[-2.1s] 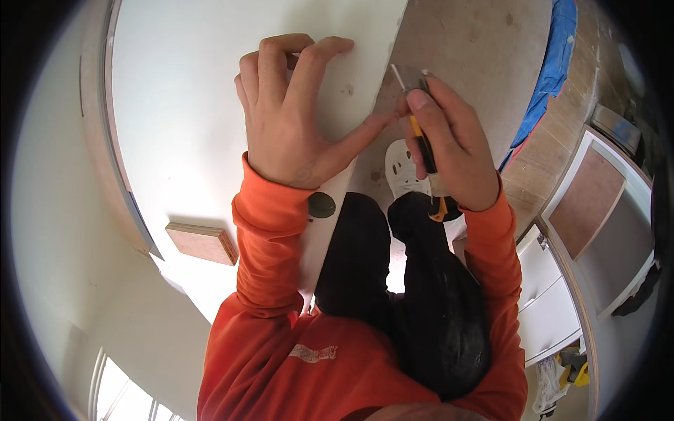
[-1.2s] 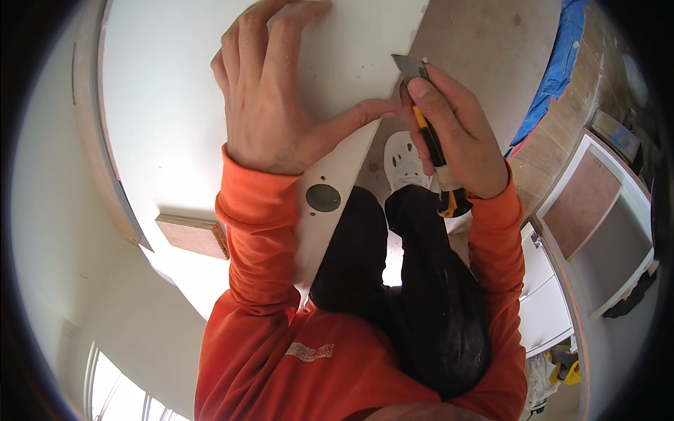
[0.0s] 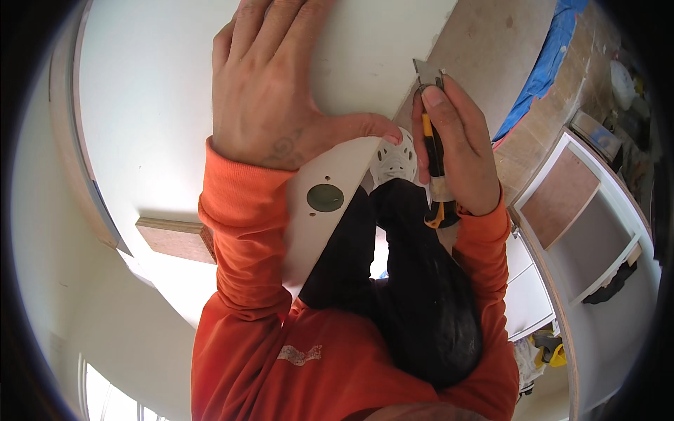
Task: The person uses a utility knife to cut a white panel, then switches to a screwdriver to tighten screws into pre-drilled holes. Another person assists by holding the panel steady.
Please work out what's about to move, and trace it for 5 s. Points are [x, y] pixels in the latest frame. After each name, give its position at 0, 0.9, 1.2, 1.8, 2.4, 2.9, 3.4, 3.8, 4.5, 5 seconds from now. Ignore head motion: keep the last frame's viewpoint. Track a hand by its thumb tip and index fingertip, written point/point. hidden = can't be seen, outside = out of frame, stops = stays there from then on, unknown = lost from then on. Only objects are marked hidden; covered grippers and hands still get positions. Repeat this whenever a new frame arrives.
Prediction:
yellow and black utility knife: [434, 145] [431, 142] [430, 151] [430, 154] [427, 159] [429, 160] [437, 148] [422, 155] stops
right hand: [432, 86]/[415, 115] [429, 78]/[415, 111] [430, 90]/[416, 122] [430, 97]/[420, 128] [425, 100]/[417, 135] [427, 99]/[416, 132] [442, 95]/[422, 110] [422, 102]/[407, 121] [419, 105]/[408, 128] [423, 101]/[410, 132]

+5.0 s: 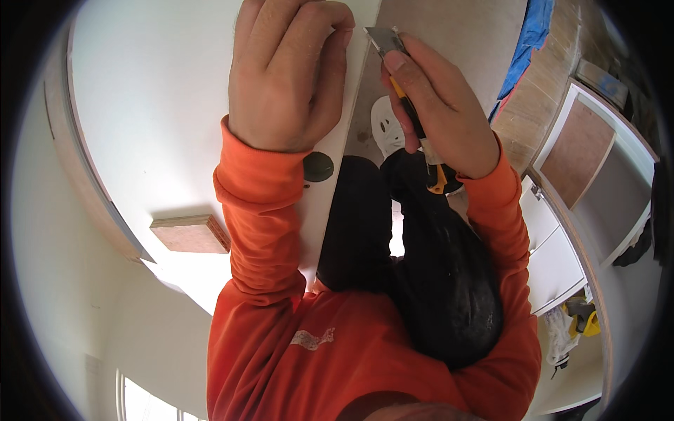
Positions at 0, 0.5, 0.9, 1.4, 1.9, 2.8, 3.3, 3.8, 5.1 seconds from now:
yellow and black utility knife: [410, 109] [412, 104] [416, 109] [414, 114] [403, 126] [405, 112] [404, 113] [407, 121] [496, 170]
left hand: [331, 38]/[340, 23] [295, 30]/[312, 4] [262, 18]/outside [252, 18]/outside [253, 20]/outside [277, 23]/outside [280, 20]/outside [283, 15]/outside [357, 127]/[343, 90]
right hand: [395, 52]/[392, 87] [390, 48]/[387, 81] [395, 55]/[391, 87] [396, 57]/[397, 94] [384, 76]/[381, 102] [395, 57]/[391, 83] [393, 57]/[393, 90] [396, 67]/[397, 97] [515, 118]/[489, 118]

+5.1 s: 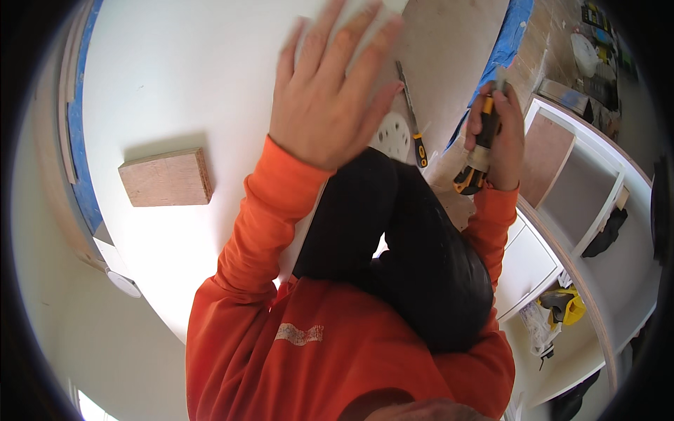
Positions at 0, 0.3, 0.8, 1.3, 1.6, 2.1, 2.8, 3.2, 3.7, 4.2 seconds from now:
yellow and black utility knife: [485, 133] [413, 113] [425, 99] [421, 88] [421, 92] [415, 92] [414, 96] [413, 100] stops
left hand: [383, 74]/[388, 33] [359, 132]/[359, 84] [348, 124]/[318, 45] [352, 124]/[319, 51] [355, 123]/[319, 53] unknown
right hand: [500, 89]/[478, 92] [416, 64]/[397, 76] [425, 52]/[407, 67] [419, 46]/[408, 67] [419, 48]/[408, 72] [416, 52]/[404, 72] [412, 55]/[399, 72] [412, 57]/[400, 77] [411, 61]/[399, 82] [410, 59]/[397, 82]

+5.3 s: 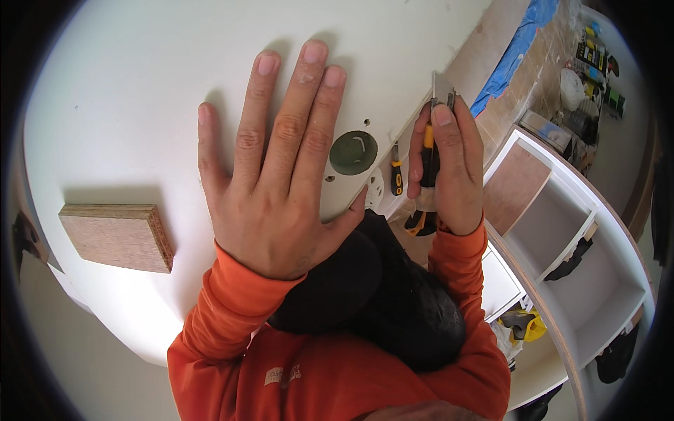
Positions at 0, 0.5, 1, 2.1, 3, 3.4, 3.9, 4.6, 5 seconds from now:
yellow and black utility knife: [429, 155] [428, 154] [427, 157] [422, 155] [417, 169] [417, 176] [417, 172] [417, 167] [417, 166]
right hand: [443, 106]/[418, 123] [441, 106]/[413, 121] [432, 111]/[408, 126] [434, 109]/[410, 126] [426, 120]/[408, 145] [425, 123]/[407, 147] [430, 127]/[406, 141] [426, 122]/[408, 139] [425, 122]/[406, 141]

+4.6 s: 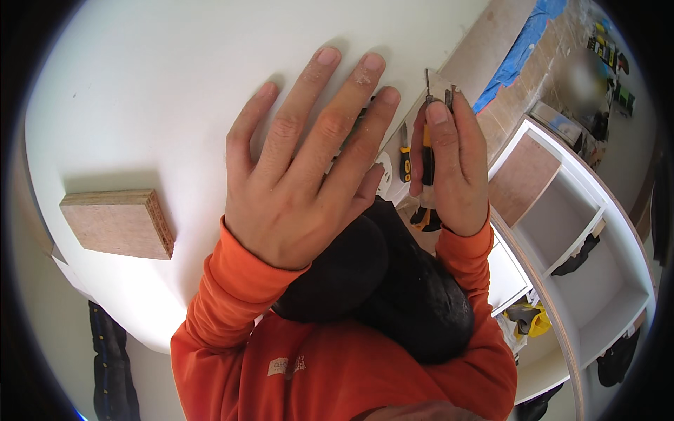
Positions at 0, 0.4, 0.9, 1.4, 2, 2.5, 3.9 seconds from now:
yellow and black utility knife: [428, 151] [428, 150] [426, 160] [425, 161] [421, 157] [419, 163] [416, 162]
left hand: [362, 155]/[374, 109] [359, 162]/[347, 149] [354, 161]/[343, 150] [355, 159]/[337, 92] [356, 162]/[335, 88] [355, 159]/[327, 78] [356, 158]/[345, 92]
right hand: [438, 103]/[418, 121] [436, 103]/[416, 123] [435, 107]/[413, 127] [433, 111]/[411, 133] [431, 106]/[407, 128] [430, 115]/[405, 132] [427, 118]/[405, 126]

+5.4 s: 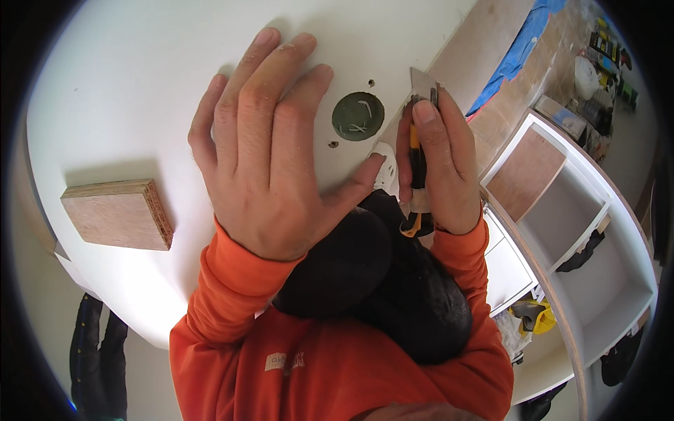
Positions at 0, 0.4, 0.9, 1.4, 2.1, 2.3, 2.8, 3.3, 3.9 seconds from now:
yellow and black utility knife: [417, 154] [413, 152] [451, 129] [512, 75] outside outside stops
long metal file with yellow and black handle: [414, 122] [414, 122] [414, 122] [414, 122] [379, 112] [373, 111] [362, 108] [460, 140] [533, 67]
left hand: [355, 146]/[322, 65] [353, 145]/[321, 59] [386, 97]/[407, 82] [382, 82]/[396, 77] [297, 19]/[285, 25] [272, 34]/[259, 49] [267, 32]/[253, 46] [282, 52]/[273, 53] [282, 44]/[270, 42]
right hand: [425, 102]/[403, 119] [426, 100]/[400, 119] [472, 98]/[466, 92] [504, 68]/[524, 53] unknown

